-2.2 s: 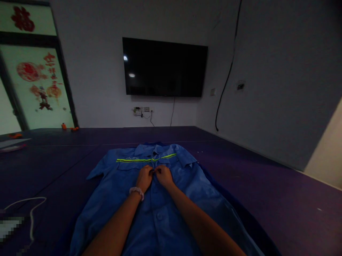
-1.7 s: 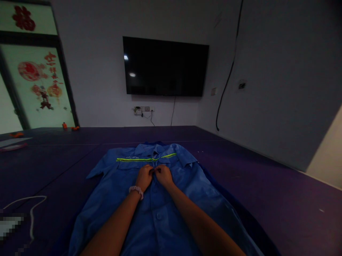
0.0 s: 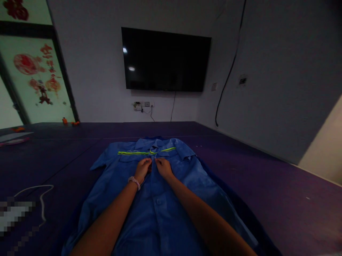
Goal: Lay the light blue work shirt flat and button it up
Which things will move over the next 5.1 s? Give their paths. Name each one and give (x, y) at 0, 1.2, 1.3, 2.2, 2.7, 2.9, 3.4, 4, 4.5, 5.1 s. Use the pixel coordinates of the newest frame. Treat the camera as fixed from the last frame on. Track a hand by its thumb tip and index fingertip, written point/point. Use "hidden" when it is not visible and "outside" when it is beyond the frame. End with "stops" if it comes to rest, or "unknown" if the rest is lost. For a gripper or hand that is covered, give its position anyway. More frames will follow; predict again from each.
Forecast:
left hand: (152, 160)/(153, 162) (151, 182)/(153, 185) (151, 182)/(153, 185) (151, 184)/(153, 187) (152, 182)/(152, 188) (153, 181)/(152, 187) (155, 187)/(157, 186) stops
right hand: (156, 161)/(153, 164) (156, 183)/(156, 184) (156, 182)/(155, 183) (157, 183)/(156, 185) (157, 183)/(157, 185) (158, 182)/(157, 184) (160, 184)/(158, 185) (160, 181)/(157, 184) (159, 179)/(156, 182) (161, 185)/(152, 177)

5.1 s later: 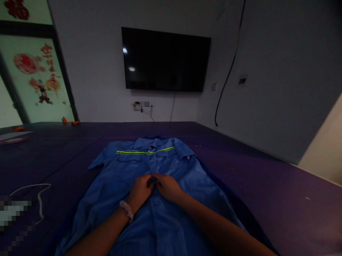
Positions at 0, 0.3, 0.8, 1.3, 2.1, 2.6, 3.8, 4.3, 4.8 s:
left hand: (153, 184)/(155, 184) (153, 183)/(153, 186) (154, 183)/(153, 187) (153, 183)/(152, 188) (152, 183)/(152, 189) (154, 182)/(152, 189) (158, 207)/(151, 205) (156, 203)/(153, 204) (156, 203)/(152, 205)
right hand: (159, 184)/(150, 176) (158, 182)/(152, 179) (159, 181)/(155, 179) (160, 182)/(158, 181) (162, 186)/(158, 183) (163, 186)/(159, 183) (158, 210)/(158, 203) (158, 206)/(159, 206) (160, 206)/(163, 208)

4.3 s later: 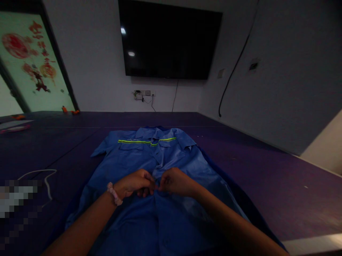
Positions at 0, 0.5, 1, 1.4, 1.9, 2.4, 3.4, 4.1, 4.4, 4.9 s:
left hand: (158, 189)/(155, 189) (158, 189)/(154, 191) (166, 197)/(157, 191) (165, 194)/(155, 196) (164, 194)/(155, 197) (165, 195)/(155, 195) (160, 197)/(159, 196) (171, 228)/(156, 222) (165, 213)/(154, 214) (156, 204)/(156, 206)
right hand: (160, 191)/(161, 191) (162, 191)/(164, 193) (164, 190)/(166, 194) (164, 191)/(165, 195) (163, 180)/(158, 183) (165, 192)/(157, 191) (166, 197)/(168, 196) (170, 175)/(167, 170) (169, 201)/(171, 199) (158, 206)/(165, 205)

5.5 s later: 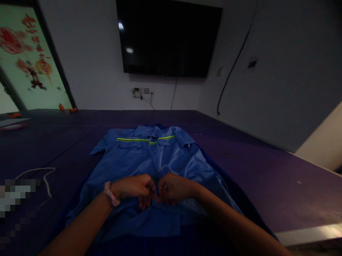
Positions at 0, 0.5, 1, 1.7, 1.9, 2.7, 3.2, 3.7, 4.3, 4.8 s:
light blue work shirt: (158, 173) (158, 173) (158, 172) (157, 172) (157, 172) (157, 172) (157, 172) (157, 172) (155, 171) (152, 166)
left hand: (152, 201)/(154, 204) (159, 203)/(157, 203) (163, 200)/(155, 203) (161, 201)/(155, 199) (160, 204)/(155, 199) (160, 201)/(156, 199) (169, 214)/(158, 212) (152, 224)/(147, 226) (144, 142)/(147, 142) (150, 143)/(151, 143)
right hand: (156, 203)/(163, 202) (162, 200)/(165, 202) (160, 196)/(165, 200) (163, 196)/(159, 195) (162, 200)/(161, 198) (163, 199)/(164, 198) (179, 214)/(173, 207) (199, 188)/(188, 194) (156, 143)/(154, 146) (153, 143)/(153, 145)

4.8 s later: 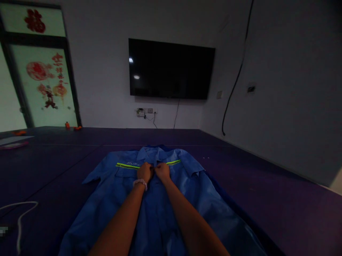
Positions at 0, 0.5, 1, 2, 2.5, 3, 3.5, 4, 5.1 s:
light blue work shirt: (154, 199) (156, 201) (156, 201) (156, 200) (156, 201) (156, 200) (155, 200) (155, 200) (156, 210)
left hand: (152, 169)/(153, 168) (150, 165)/(152, 164) (150, 165)/(152, 165) (151, 165)/(153, 164) (151, 166)/(154, 163) (154, 165)/(155, 163) (149, 164)/(151, 162) (151, 166)/(153, 162) (150, 183)/(153, 178)
right hand: (156, 169)/(155, 171) (157, 164)/(155, 166) (157, 163)/(156, 169) (157, 167)/(154, 167) (157, 166)/(154, 166) (156, 167)/(155, 165) (155, 167)/(154, 165) (154, 164)/(154, 166) (153, 190)/(157, 189)

